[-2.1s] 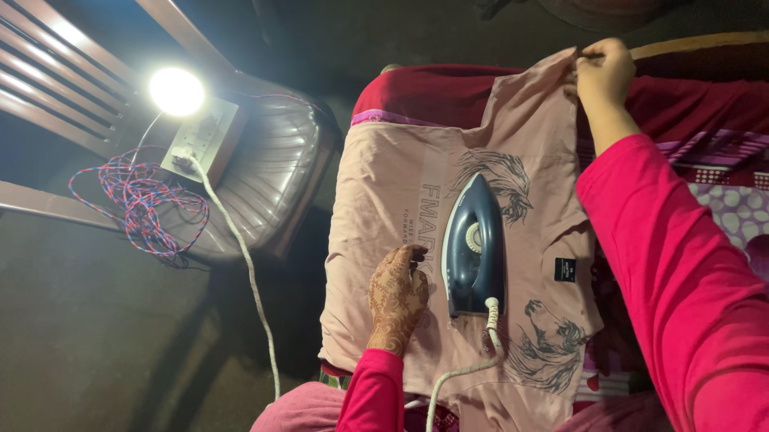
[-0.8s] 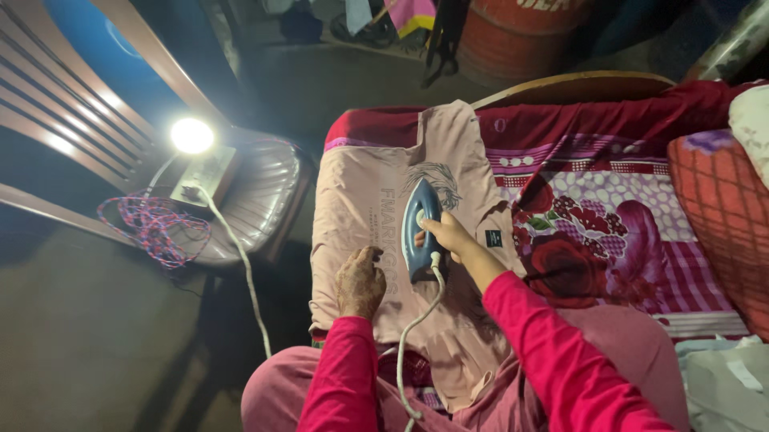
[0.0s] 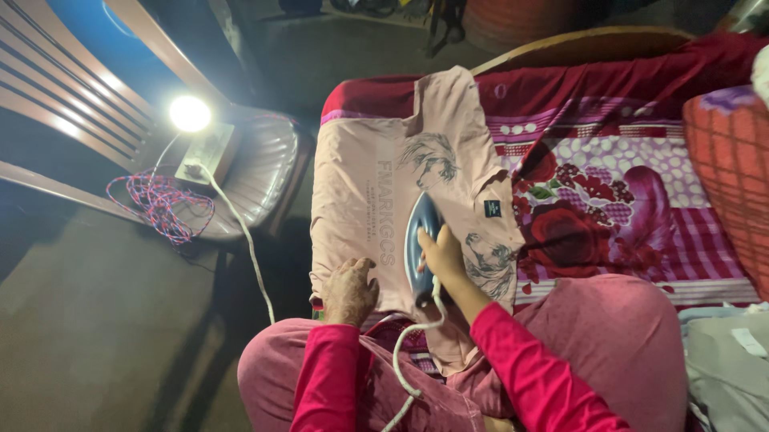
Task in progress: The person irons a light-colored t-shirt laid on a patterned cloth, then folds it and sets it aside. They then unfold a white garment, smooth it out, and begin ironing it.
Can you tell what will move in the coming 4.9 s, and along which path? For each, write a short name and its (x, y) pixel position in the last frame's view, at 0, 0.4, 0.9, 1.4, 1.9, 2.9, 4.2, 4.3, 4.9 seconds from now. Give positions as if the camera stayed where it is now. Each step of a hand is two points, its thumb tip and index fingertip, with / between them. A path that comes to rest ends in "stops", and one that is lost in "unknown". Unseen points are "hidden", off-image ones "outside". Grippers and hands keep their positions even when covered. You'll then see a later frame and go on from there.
blue and white electric iron: (423, 248) (427, 185) (430, 216) (445, 274) (441, 202) (458, 272) (461, 211) (465, 223) (494, 231)
left hand: (375, 281)/(371, 264) (376, 267)/(371, 252) (371, 269)/(366, 256) (374, 277)/(370, 264) (379, 268)/(374, 255) (408, 273)/(400, 260) (462, 203)/(447, 171) (463, 215)/(448, 185) (489, 227)/(478, 194)
right hand: (419, 232)/(431, 240) (426, 155)/(432, 171) (426, 190)/(443, 197) (442, 248)/(452, 259) (447, 173)/(451, 189) (456, 243)/(464, 250) (510, 229)/(513, 232) (509, 229)/(515, 231) (516, 229)/(521, 230)

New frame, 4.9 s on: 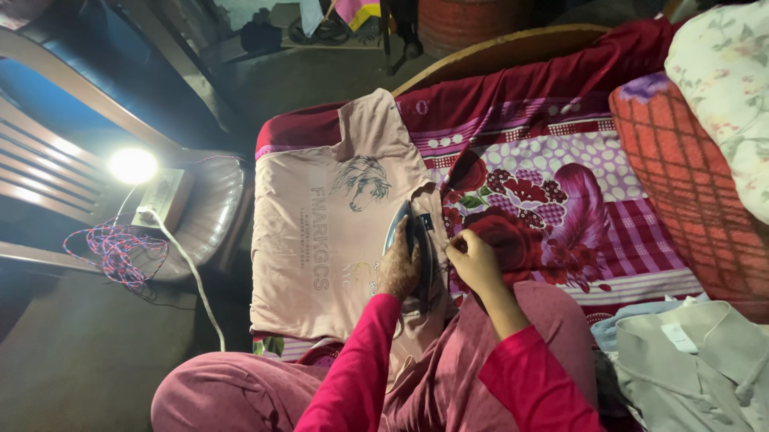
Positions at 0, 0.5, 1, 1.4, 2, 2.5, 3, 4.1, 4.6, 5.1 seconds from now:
blue and white electric iron: (408, 252) (411, 210) (421, 238) (427, 263) (427, 225) (426, 233) (427, 243) (380, 275) (399, 258) (396, 253)
left hand: (416, 246)/(402, 214) (421, 204)/(406, 173) (427, 228)/(415, 199) (439, 259)/(423, 226) (434, 223)/(423, 191) (437, 226)/(425, 196) (439, 240)/(429, 206) (387, 266)/(378, 235) (403, 249)/(393, 221) (404, 242)/(391, 216)
right hand: (446, 245)/(454, 245) (439, 235)/(445, 238) (448, 233)/(453, 236) (454, 232)/(459, 238) (443, 229)/(449, 233) (451, 225)/(455, 226) (453, 224)/(456, 225) (484, 213)/(485, 216) (467, 219)/(469, 221) (454, 239)/(452, 236)

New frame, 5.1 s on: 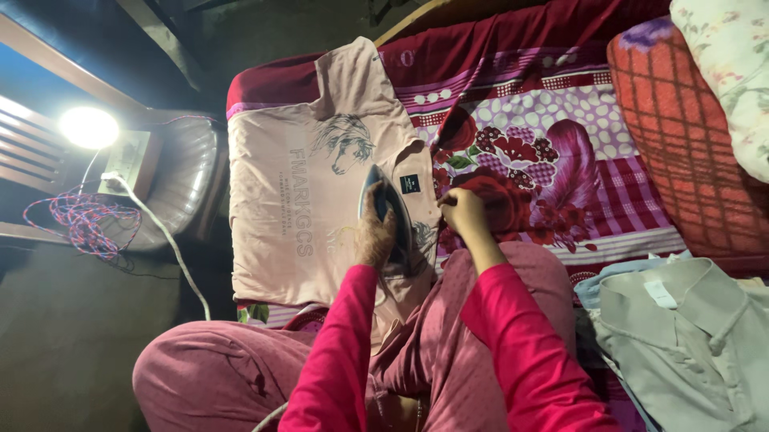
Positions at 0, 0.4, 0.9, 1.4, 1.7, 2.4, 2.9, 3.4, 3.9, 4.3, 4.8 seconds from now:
blue and white electric iron: (383, 220) (389, 247) (387, 233) (382, 236) (380, 242) (361, 268) (351, 202) (348, 228) (321, 258) (269, 241) (257, 183)
light pink printed t-shirt: (330, 202) (332, 203) (330, 202) (310, 207) stops
left hand: (392, 209)/(378, 182) (400, 240)/(383, 210) (401, 227)/(385, 198) (402, 227)/(380, 197) (354, 238)/(338, 217) (270, 283)/(257, 262) (302, 279)/(294, 260) (306, 283)/(296, 267) (264, 270)/(262, 245) (245, 244)/(229, 221) (236, 229)/(220, 211)
right hand: (443, 206)/(442, 202) (440, 203)/(440, 198) (433, 215)/(432, 210) (450, 195)/(452, 193) (428, 195)/(437, 197) (363, 245)/(379, 247) (351, 175)/(369, 184) (345, 199)/(370, 205) (322, 236)/(342, 237) (267, 217)/(289, 221) (249, 154)/(273, 156)

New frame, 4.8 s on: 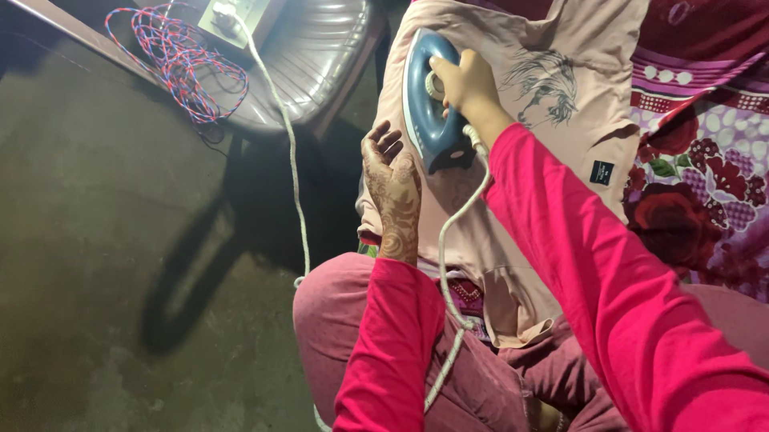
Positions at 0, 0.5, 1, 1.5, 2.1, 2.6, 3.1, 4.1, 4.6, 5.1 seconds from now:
blue and white electric iron: (435, 102) (425, 132) (458, 279) (565, 243) (570, 267) (555, 258) (482, 216) (463, 163) (473, 274) (438, 246)
light pink printed t-shirt: (493, 192) (493, 192) (493, 192) (503, 161) (508, 166) (503, 165) (519, 158) stops
left hand: (406, 157)/(387, 124) (377, 149)/(356, 120) (366, 168)/(353, 138) (371, 219)/(368, 208) (369, 221)/(356, 214) (376, 211)/(365, 205) (395, 228)/(380, 223) (403, 210)/(382, 197) (400, 198)/(369, 169) (388, 176)/(360, 175)
right hand: (434, 58)/(450, 71) (413, 98)/(432, 99) (445, 261)/(446, 247) (571, 213)/(564, 217) (576, 234)/(569, 235) (558, 225)/(554, 226) (480, 176)/(485, 188) (459, 121)/(473, 130) (451, 262)/(460, 239) (409, 227)/(428, 212)

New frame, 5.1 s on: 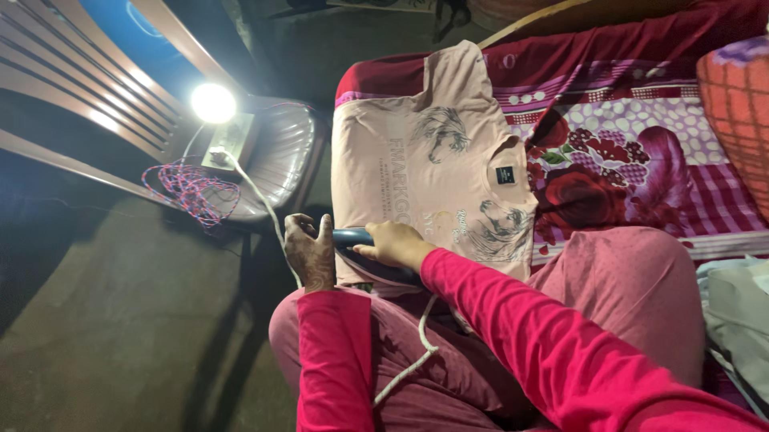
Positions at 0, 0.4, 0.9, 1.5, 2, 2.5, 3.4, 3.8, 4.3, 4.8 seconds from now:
blue and white electric iron: (375, 254) (412, 273) (431, 229) (416, 201) (411, 163) (426, 220) (418, 179) (417, 165) (437, 227) (436, 223)
left hand: (329, 216)/(309, 221) (330, 219)/(311, 224) (339, 219)/(321, 223) (374, 209)/(358, 202) (376, 206)/(360, 200) (375, 213)/(359, 205) (391, 237)/(362, 210) (392, 236)/(363, 212) (392, 244)/(365, 222) (392, 245)/(366, 221)
right hand: (356, 250)/(372, 238) (402, 284)/(399, 263) (418, 211)/(429, 214) (408, 177)/(424, 189) (402, 133)/(418, 150) (415, 198)/(431, 201) (415, 153)/(425, 165) (413, 136)/(423, 146) (426, 201)/(435, 209) (431, 195)/(440, 208)

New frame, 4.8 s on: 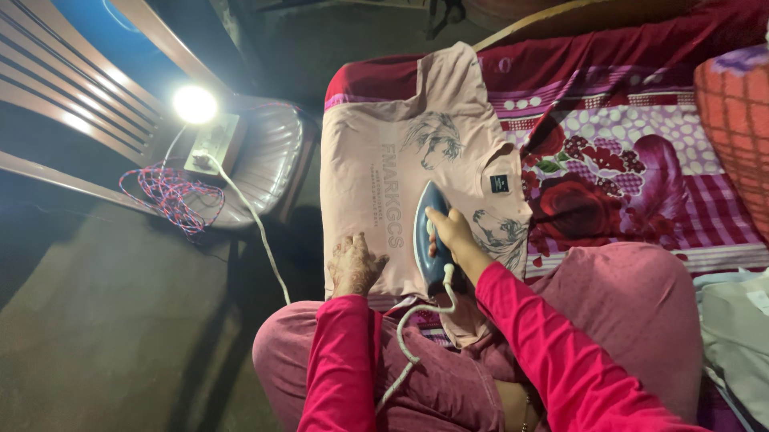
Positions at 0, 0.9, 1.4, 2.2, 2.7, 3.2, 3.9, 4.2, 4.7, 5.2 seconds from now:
blue and white electric iron: (433, 238) (438, 195) (455, 249) (446, 190) (445, 187) (453, 252) (435, 193) (451, 158) (462, 156) (431, 224)
left hand: (386, 259)/(360, 234) (393, 259)/(357, 222) (389, 267)/(351, 231) (395, 261)/(361, 223) (396, 260)/(363, 225) (391, 270)/(356, 235) (394, 264)/(361, 226) (396, 255)/(360, 218) (394, 246)/(354, 213) (393, 260)/(356, 224)
right hand: (428, 209)/(437, 222) (429, 167)/(442, 188) (444, 223)/(458, 241) (446, 156)/(454, 176) (444, 156)/(453, 176) (442, 226)/(457, 238) (440, 157)/(442, 177) (468, 115)/(464, 128) (480, 112)/(475, 126) (426, 191)/(434, 209)

